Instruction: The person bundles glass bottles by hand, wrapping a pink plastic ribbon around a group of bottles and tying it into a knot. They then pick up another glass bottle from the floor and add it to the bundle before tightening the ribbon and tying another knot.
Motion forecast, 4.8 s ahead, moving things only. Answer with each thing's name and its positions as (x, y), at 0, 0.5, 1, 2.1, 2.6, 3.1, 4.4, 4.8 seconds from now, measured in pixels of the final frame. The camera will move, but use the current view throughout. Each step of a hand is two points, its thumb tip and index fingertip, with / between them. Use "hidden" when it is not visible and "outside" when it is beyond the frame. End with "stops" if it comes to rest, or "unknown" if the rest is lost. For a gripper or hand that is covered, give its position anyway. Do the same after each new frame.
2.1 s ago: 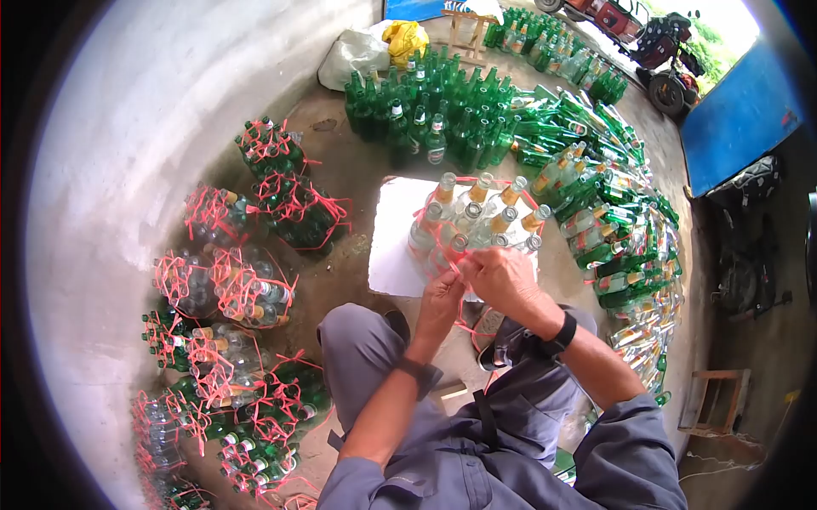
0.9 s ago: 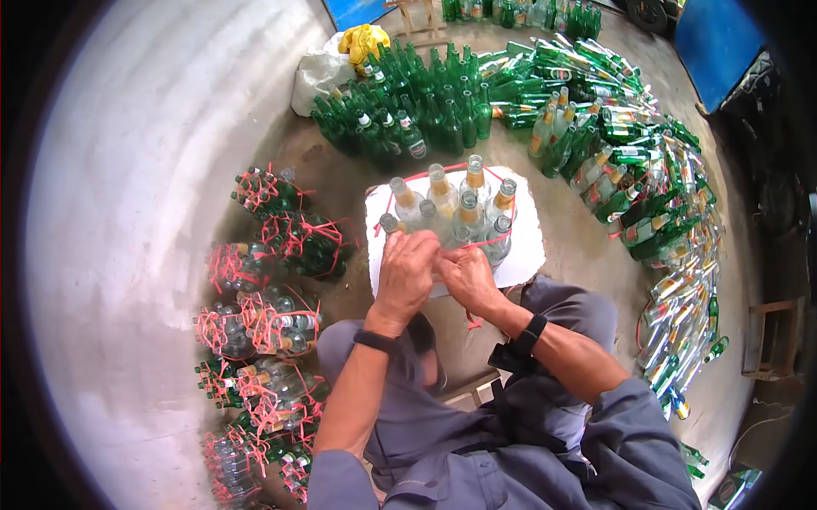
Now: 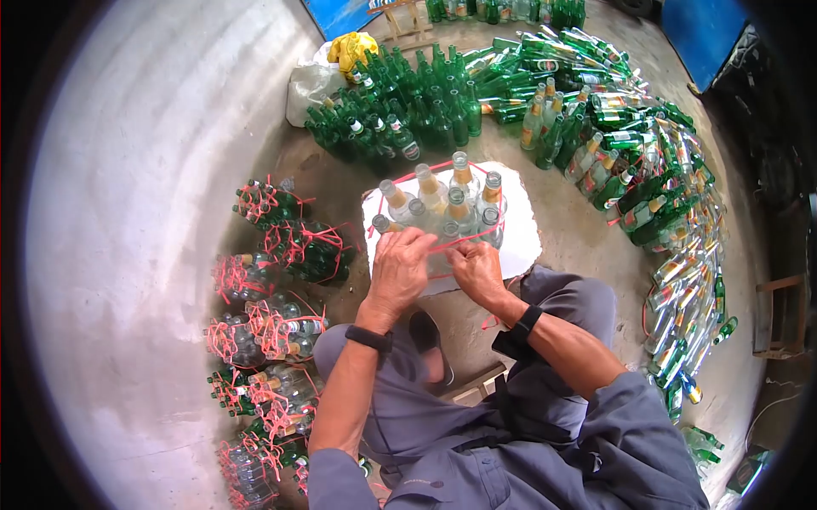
bundle of clear glass bottles: (440, 217) (442, 216) (438, 217) (444, 213) (441, 215) (442, 215) (456, 217) (458, 218)
pink plastic ribbon: (446, 246) (442, 247) (443, 223) (470, 240) (462, 241) (471, 239) (474, 236) (461, 239)
left hand: (425, 252)/(434, 239) (423, 252)/(430, 231) (432, 236)/(431, 230) (465, 239)/(457, 219) (452, 239)/(444, 231) (458, 242)/(463, 229) (475, 239)/(450, 230) (443, 232)/(425, 229)
right hand: (448, 251)/(455, 260) (456, 248)/(465, 252) (453, 214)/(463, 217) (469, 244)/(475, 248) (468, 248)/(473, 252) (459, 240)/(465, 261) stops

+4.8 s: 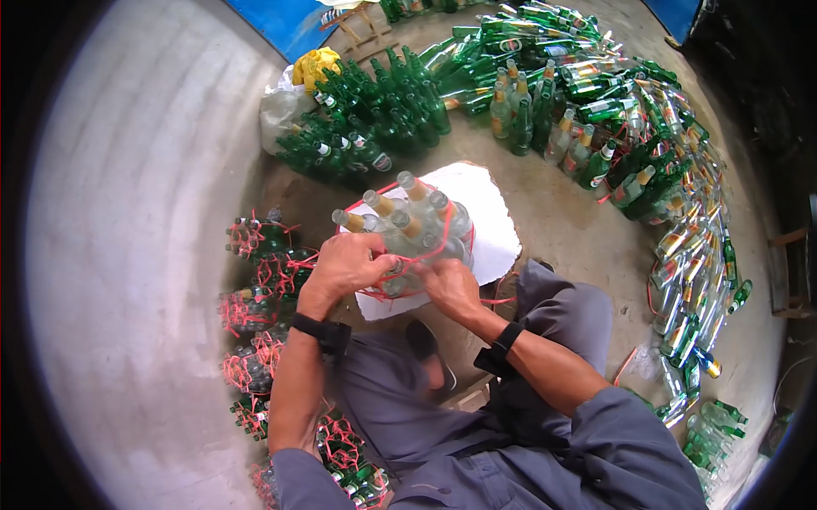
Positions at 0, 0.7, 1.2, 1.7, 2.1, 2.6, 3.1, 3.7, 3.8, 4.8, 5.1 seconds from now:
bundle of clear glass bottles: (410, 240) (404, 237) (401, 235) (401, 237) (402, 238) (401, 238) (402, 239) (400, 242) (399, 242) (396, 247) (395, 248)
left hand: (391, 259)/(377, 257) (354, 252)/(349, 250) (349, 236)/(352, 232) (354, 227)/(359, 223) (359, 234)/(352, 220) (410, 271)/(396, 244) (408, 270)/(394, 246) (408, 275)/(393, 243) (407, 277)/(393, 246) (431, 289)/(428, 284) (431, 300)/(426, 295)
right hand: (417, 265)/(432, 283) (420, 268)/(430, 271) (412, 269)/(428, 278) (415, 265)/(432, 282) (433, 265)/(441, 282) (435, 266)/(447, 282) (446, 276)/(458, 289) (445, 281)/(455, 294) (444, 283)/(454, 294) (435, 296)/(447, 307) (440, 274)/(453, 287)

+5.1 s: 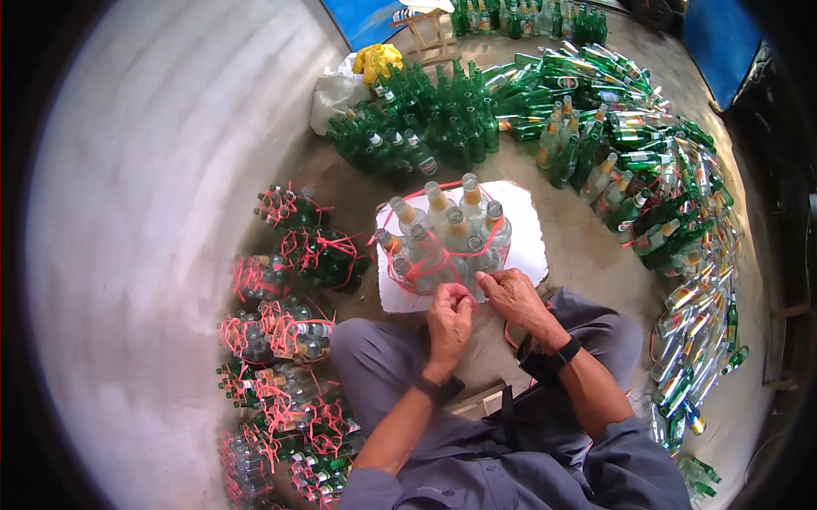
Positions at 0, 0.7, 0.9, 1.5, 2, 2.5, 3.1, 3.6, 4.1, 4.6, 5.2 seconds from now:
pink plastic ribbon: (449, 261) (459, 255) (466, 254) (465, 255) (464, 256) (465, 254) (471, 249) (475, 248) (498, 234) (499, 234) (473, 233)
left hand: (468, 297)/(464, 292) (453, 282)/(451, 265) (448, 264)/(447, 241) (448, 266)/(445, 238) (455, 268)/(437, 229) (454, 268)/(437, 232) (454, 269)/(436, 233) (451, 265)/(440, 237) (494, 237)/(483, 223) (502, 248)/(488, 214) (457, 227)/(454, 208)
right hand: (481, 275)/(488, 290) (461, 264)/(458, 271) (461, 261)/(459, 269) (470, 258)/(471, 269) (472, 261)/(475, 274) (479, 261)/(489, 266) (492, 235)/(502, 239) (496, 236)/(496, 237) (490, 241)/(492, 244) (494, 243)/(502, 254) (491, 238)/(498, 249)

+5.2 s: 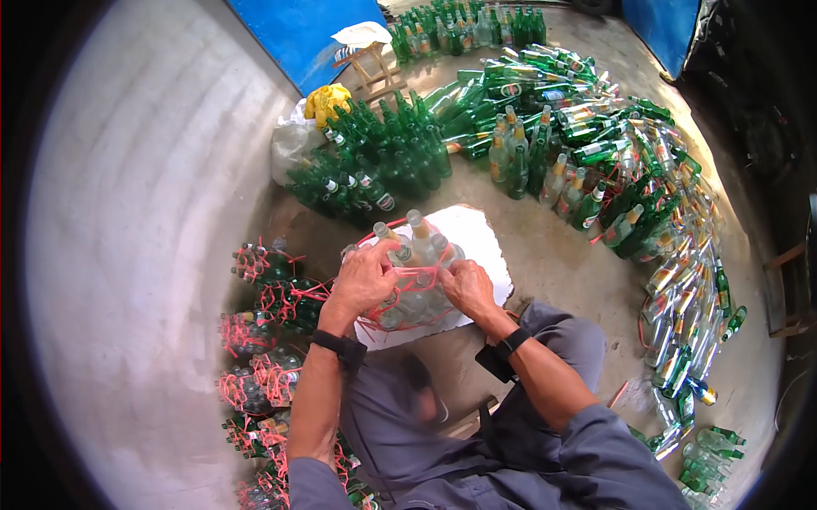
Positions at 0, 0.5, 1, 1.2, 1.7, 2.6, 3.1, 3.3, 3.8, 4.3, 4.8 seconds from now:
bundle of clear glass bottles: (403, 272) (406, 269) (405, 270) (405, 270) (405, 267) (400, 272) (394, 276) (394, 276) (399, 275) (400, 275) (386, 271)
pink plastic ribbon: (419, 270) (421, 264) (425, 267) (427, 268) (438, 276) (449, 284) (432, 283) (432, 281) (425, 286) (425, 288) (411, 293)
left hand: (400, 269)/(395, 250) (392, 244)/(396, 235) (395, 249)/(404, 245) (392, 250)/(398, 242) (438, 288)/(424, 253) (434, 287)/(422, 254) (455, 317)/(454, 296) (455, 311)/(459, 293) (453, 310)/(449, 311) (451, 313)/(447, 313) (428, 324)/(424, 322)
right hand: (438, 271)/(449, 279) (441, 273)/(449, 280) (446, 274)/(454, 283) (451, 277)/(459, 286) (451, 278)/(459, 286) (464, 289)/(476, 299) (460, 297)/(465, 305) (463, 298)/(464, 307) (474, 308)/(482, 287) (450, 312)/(455, 292) (419, 340)/(423, 325)

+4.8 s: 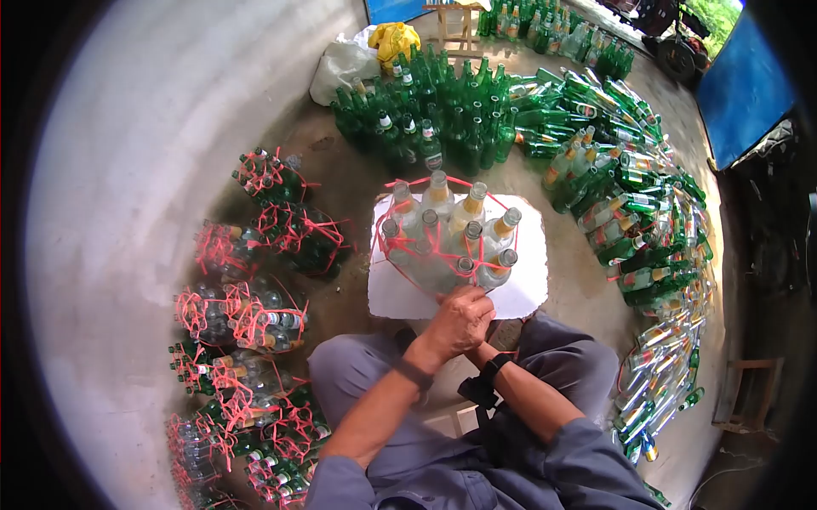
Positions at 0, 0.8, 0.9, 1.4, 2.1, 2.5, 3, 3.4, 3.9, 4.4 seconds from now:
bundle of clear glass bottles: (447, 240) (447, 242) (447, 243) (455, 245) (455, 245) (456, 245) (457, 244) (464, 242) (467, 243) (471, 244)
pink plastic ribbon: (467, 273) (469, 275) (469, 272) (478, 267) (494, 272) (506, 251) (505, 245) (510, 248) (504, 247) (511, 252)
left hand: (492, 316)/(489, 312) (491, 323)/(491, 320) (490, 323)/(491, 321) (489, 320)/(500, 306) (474, 266)/(490, 244) (476, 264)/(491, 245) (480, 266)/(495, 238) (488, 250)/(502, 221) (491, 247)/(505, 211) (494, 248)/(504, 226)
right hand: (448, 323)/(455, 308) (482, 294)/(475, 301) (480, 286)/(468, 295) (489, 293)/(482, 287) (506, 283)/(501, 283) (516, 248)/(527, 254) (516, 243)/(510, 240) (510, 253)/(514, 265) (503, 248)/(507, 258) (516, 253)/(529, 270)

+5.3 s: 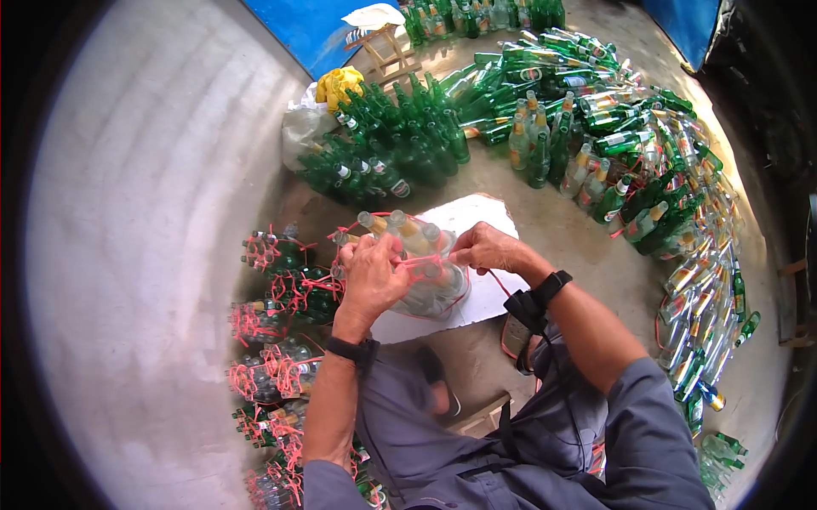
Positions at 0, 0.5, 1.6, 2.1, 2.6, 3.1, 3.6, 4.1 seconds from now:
bundle of clear glass bottles: (403, 265) (404, 265) (400, 267) (401, 267) (393, 268) (383, 261) (388, 261) (394, 265)
pink plastic ribbon: (428, 260) (422, 261) (429, 262) (459, 254) (457, 247) (411, 219) (424, 218) (426, 247)
left hand: (402, 266)/(398, 248) (397, 271)/(393, 261) (389, 253)/(385, 249) (445, 272)/(442, 250) (440, 272)/(438, 250) (437, 270)/(418, 237) (437, 275)/(419, 239) (408, 309)/(359, 293)
right hand: (453, 259)/(455, 262) (448, 259)/(453, 258) (467, 257)/(481, 266) (473, 252)/(488, 255) (470, 242)/(493, 244) (424, 213)/(424, 214) (428, 220)/(434, 226) (435, 218)/(440, 227)

